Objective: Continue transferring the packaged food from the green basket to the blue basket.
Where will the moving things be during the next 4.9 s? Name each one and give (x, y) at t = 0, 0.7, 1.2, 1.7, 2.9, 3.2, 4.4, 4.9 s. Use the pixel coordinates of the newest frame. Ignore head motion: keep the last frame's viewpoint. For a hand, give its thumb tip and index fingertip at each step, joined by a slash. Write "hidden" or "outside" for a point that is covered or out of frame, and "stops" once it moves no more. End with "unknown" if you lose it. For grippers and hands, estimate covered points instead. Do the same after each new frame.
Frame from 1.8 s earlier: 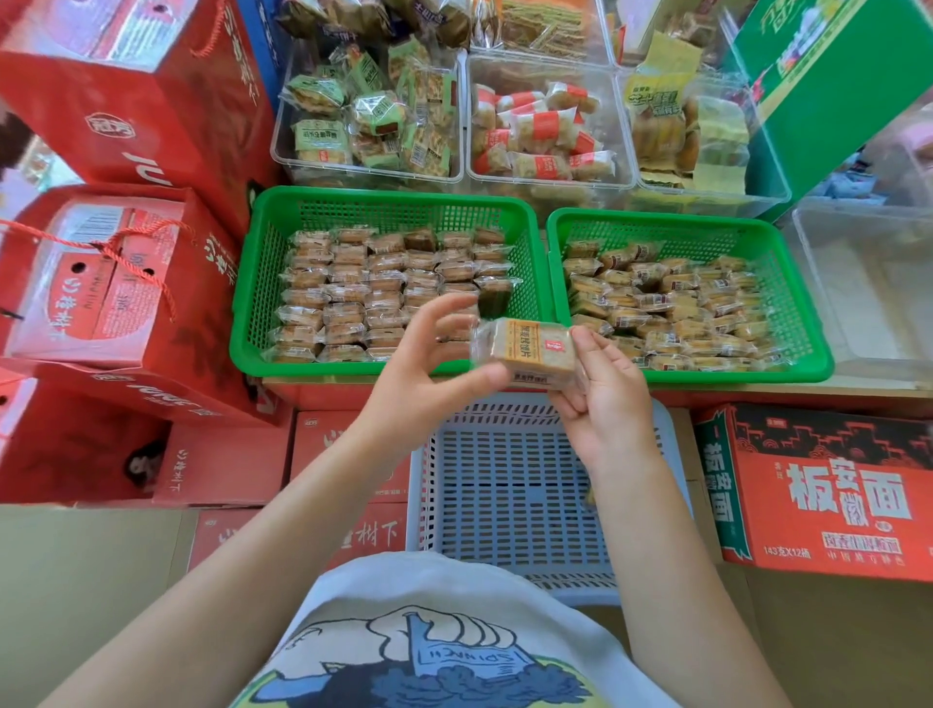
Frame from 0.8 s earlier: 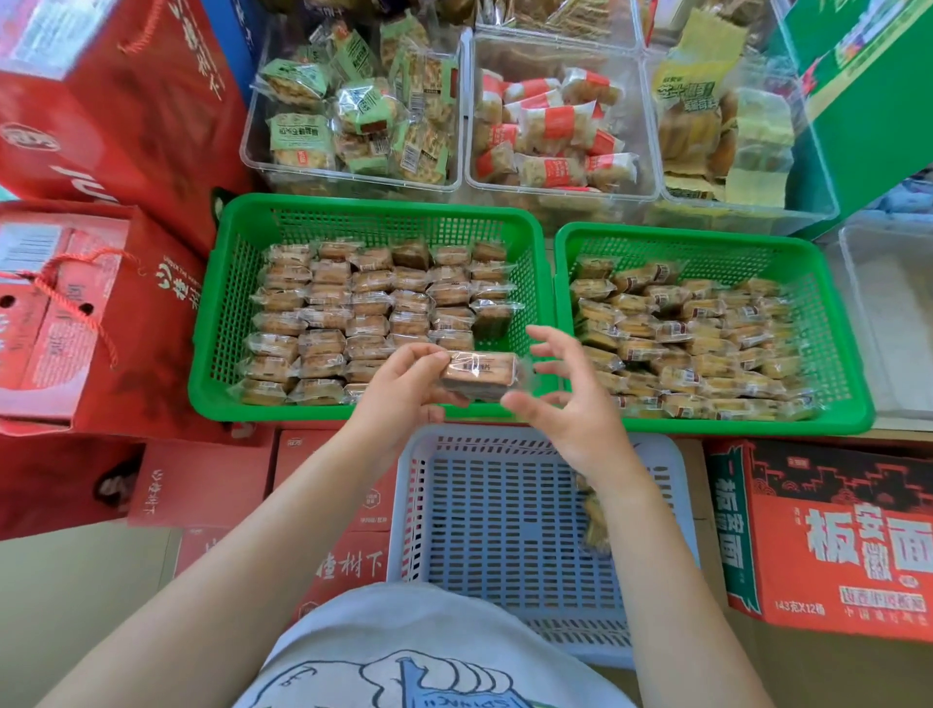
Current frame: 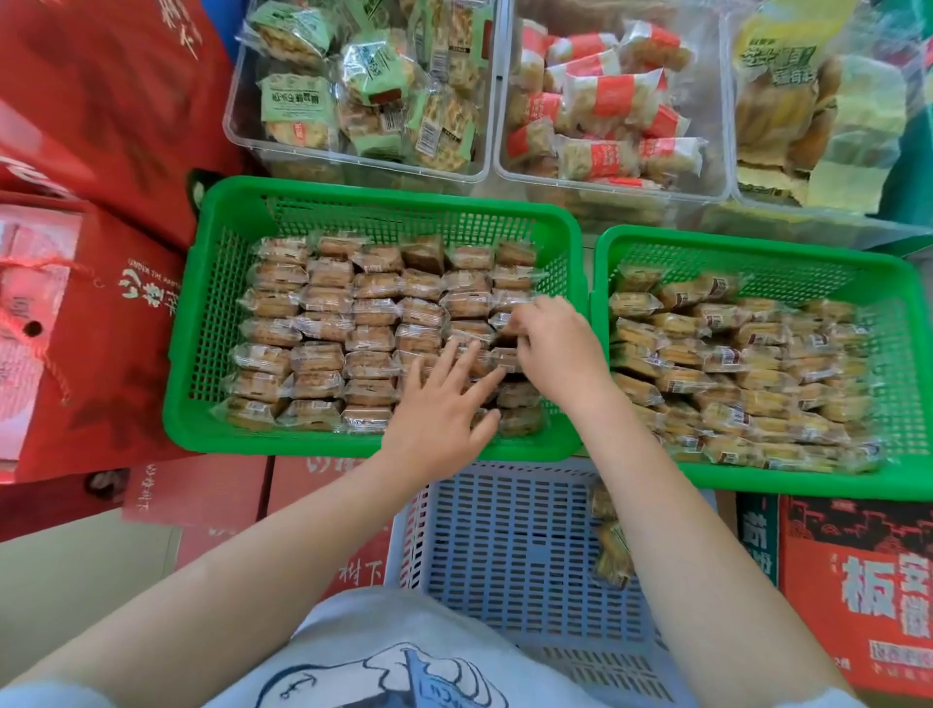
clear-wrapped brown snack packet: (507, 323) (519, 317) (530, 461) (531, 499) (472, 514) (471, 500) (489, 500) (489, 500)
left hand: (498, 405)/(502, 360) (498, 406)/(500, 367) (478, 475)/(496, 441) (436, 534)/(439, 530) (422, 559)/(415, 588) (423, 553)/(436, 560) (462, 501)/(470, 509) (469, 413)/(468, 358)
right hand: (527, 332)/(517, 316) (534, 327)/(545, 304) (567, 507)/(553, 464) (612, 546)/(575, 516) (474, 613)/(498, 571) (488, 588)/(488, 590) (549, 494)/(541, 498) (543, 341)/(541, 322)

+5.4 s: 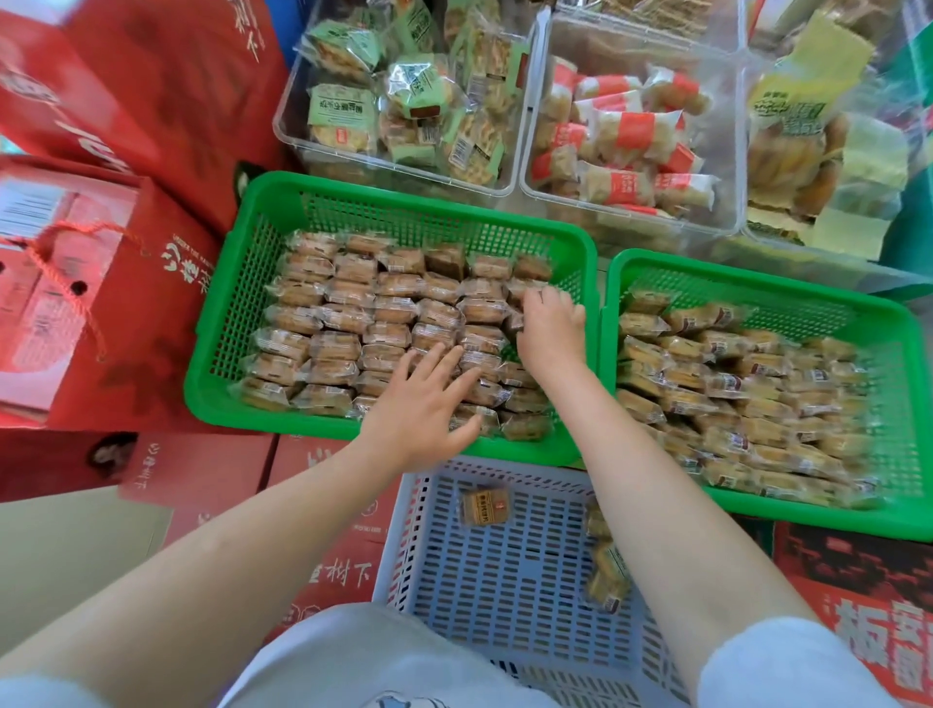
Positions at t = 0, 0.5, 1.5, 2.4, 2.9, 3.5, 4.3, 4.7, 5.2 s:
clear-wrapped brown snack packet: (516, 317) (539, 334) (477, 642) (487, 642) (525, 615) (542, 603) (534, 521) (534, 389) (539, 308)
left hand: (481, 411)/(477, 360) (479, 412)/(477, 360) (427, 552)/(459, 571) (419, 556)/(429, 559) (438, 565)/(447, 599) (463, 590)/(479, 547) (452, 555)/(479, 494) (504, 402)/(494, 356) (504, 333)/(512, 316)
right hand: (535, 327)/(528, 298) (559, 336)/(567, 322) (557, 672)/(569, 638) (612, 676)/(593, 670) (638, 596)/(601, 616) (663, 602)/(624, 599) (653, 493)/(606, 503) (537, 395)/(551, 384) (565, 322)/(558, 303)

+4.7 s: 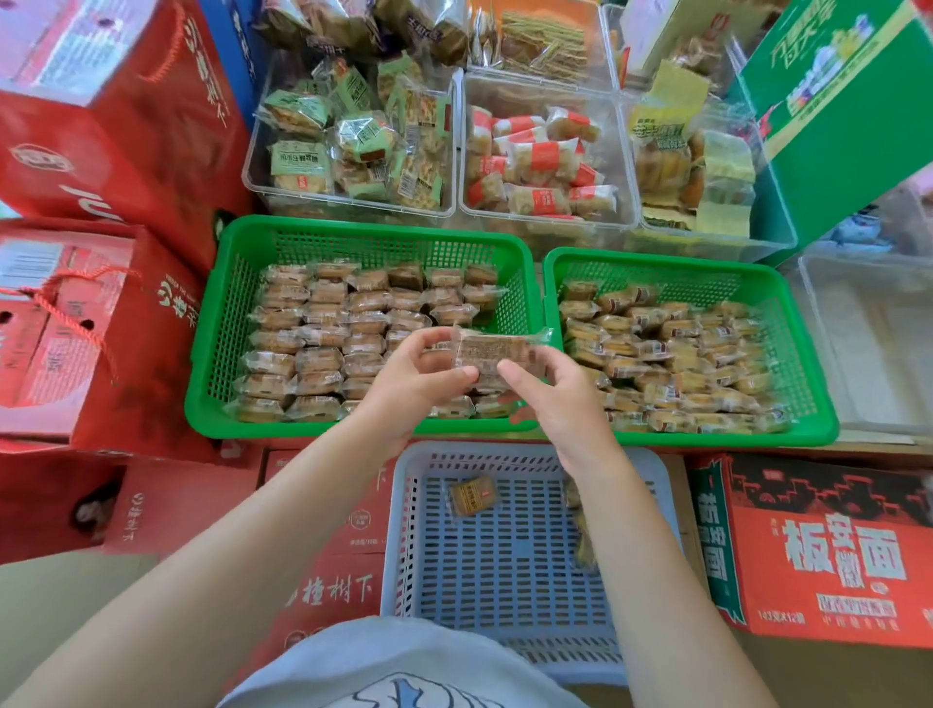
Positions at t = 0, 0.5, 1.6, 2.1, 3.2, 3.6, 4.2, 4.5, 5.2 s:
clear-wrapped brown snack packet: (496, 355) (491, 304) (482, 319) stops
clear-wrapped brown snack packet: (481, 296) (481, 296) (478, 291) (526, 285) (486, 462) (465, 510) (453, 527) (465, 505) (509, 300)
left hand: (474, 366)/(460, 333) (465, 330)/(469, 316) (476, 341)/(473, 306) (462, 291)/(466, 293) (424, 479)/(426, 452) (413, 514)/(423, 477) (403, 502)/(398, 517) (403, 468)/(402, 503) (420, 373)/(401, 350)
right hand: (498, 354)/(508, 350) (514, 311)/(506, 296) (508, 298)/(499, 295) (560, 298)/(559, 295) (542, 466)/(543, 461) (519, 524)/(496, 494) (507, 516)/(503, 555) (524, 477)/(514, 537) (520, 313)/(533, 295)

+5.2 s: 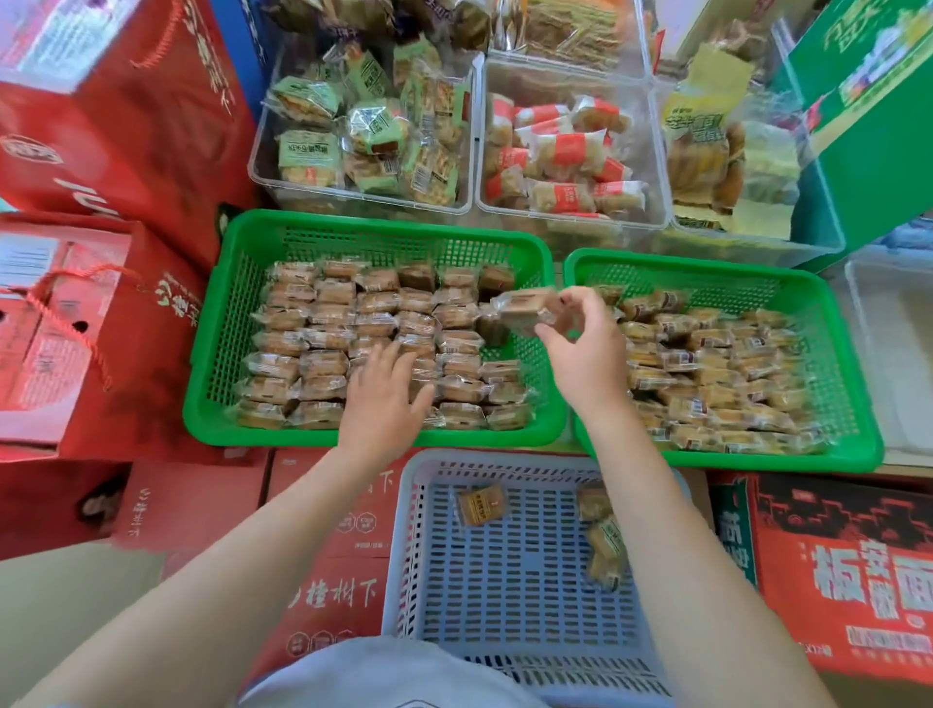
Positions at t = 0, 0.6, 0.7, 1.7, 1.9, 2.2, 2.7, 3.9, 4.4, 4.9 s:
clear-wrapped brown snack packet: (526, 308) (490, 292) (498, 299) stops
clear-wrapped brown snack packet: (496, 279) (496, 279) (493, 277) (506, 280) (487, 376) (446, 456) (383, 514) (399, 606) (519, 419) (511, 259)
left hand: (428, 381)/(409, 355) (434, 386)/(421, 352) (434, 388)/(422, 352) (433, 387)/(420, 351) (422, 365)/(431, 343) (386, 470)/(405, 443) (263, 539)/(261, 575) outside/(381, 660) (457, 402)/(462, 399) (426, 386)/(417, 350)
right hand: (538, 322)/(552, 303) (508, 287)/(507, 273) (514, 289)/(511, 286) (549, 279)/(546, 282) (531, 368)/(526, 372) (488, 442)/(481, 452) (446, 551)/(440, 559) (467, 639)/outside (523, 426)/(534, 414) (529, 267)/(522, 242)

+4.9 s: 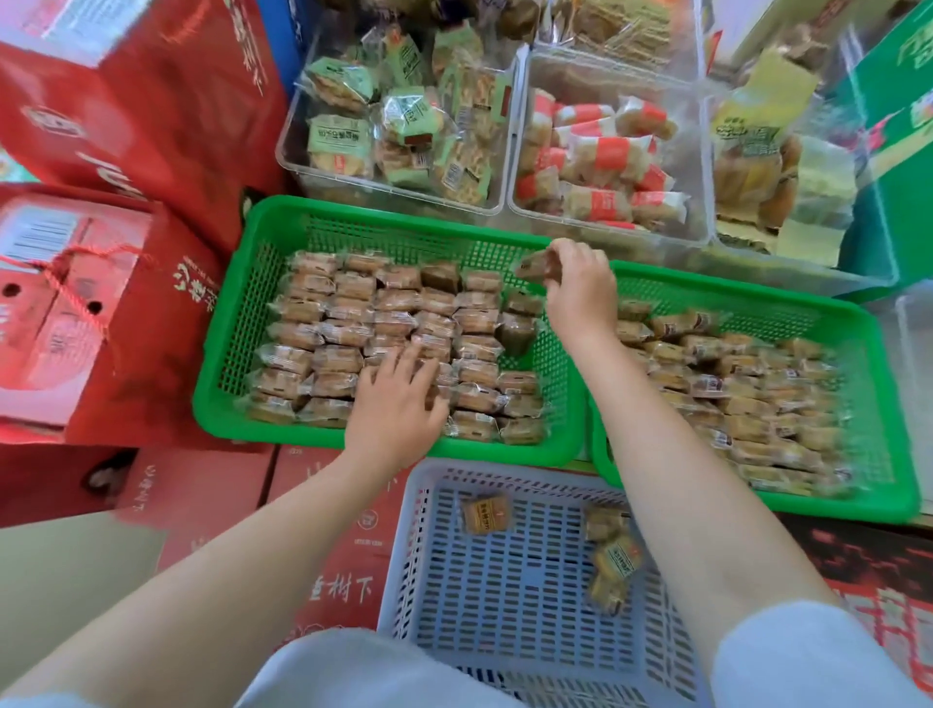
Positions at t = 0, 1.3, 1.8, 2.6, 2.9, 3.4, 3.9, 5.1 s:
clear-wrapped brown snack packet: (539, 266) hidden hidden hidden hidden hidden hidden (518, 289)
clear-wrapped brown snack packet: (481, 280) (481, 280) (482, 269) (461, 269) (492, 270) (465, 262) (493, 289) (198, 668)
left hand: (441, 393)/(435, 354) (441, 398)/(431, 355) (440, 398)/(432, 356) (439, 396)/(430, 356) (439, 396)/(430, 356) (439, 397)/(431, 357) (440, 394)/(433, 352) (92, 703)/(195, 585)
right hand: (559, 277)/(554, 251) (510, 277)/(514, 272) (508, 254)/(505, 257) (483, 252)/(480, 259) (523, 256)/(521, 270) (491, 246)/(490, 258) (536, 316)/(533, 320) outside

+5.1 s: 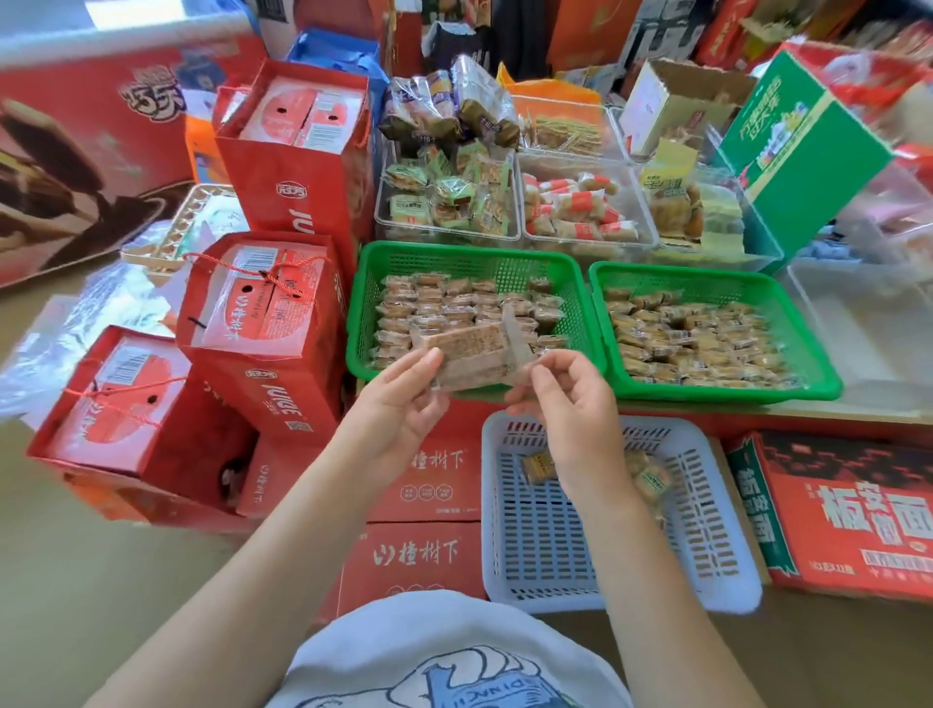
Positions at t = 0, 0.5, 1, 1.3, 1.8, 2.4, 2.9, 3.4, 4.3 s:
clear-wrapped brown snack packet: (474, 355) (467, 360) (506, 355) (548, 350) (508, 323) (508, 281) (511, 288) stops
clear-wrapped brown snack packet: (513, 298) (513, 298) (513, 298) (513, 298) (513, 298) (513, 298) (510, 296) (513, 285) (535, 340)
left hand: (443, 354)/(451, 344) (409, 356)/(423, 360) (459, 340)/(464, 347) (508, 333)/(509, 341) (481, 293)/(494, 302) (489, 343)/(479, 338) (487, 346)/(477, 342) (488, 345)/(478, 340) (513, 309)/(519, 313)
right hand: (538, 369)/(529, 370) (531, 381)/(514, 379) (559, 369)/(543, 354) (596, 321)/(581, 318) (524, 309)/(527, 308) (522, 277)/(517, 266) (516, 292)/(518, 290) (535, 281)/(526, 280) (556, 344)/(542, 330)

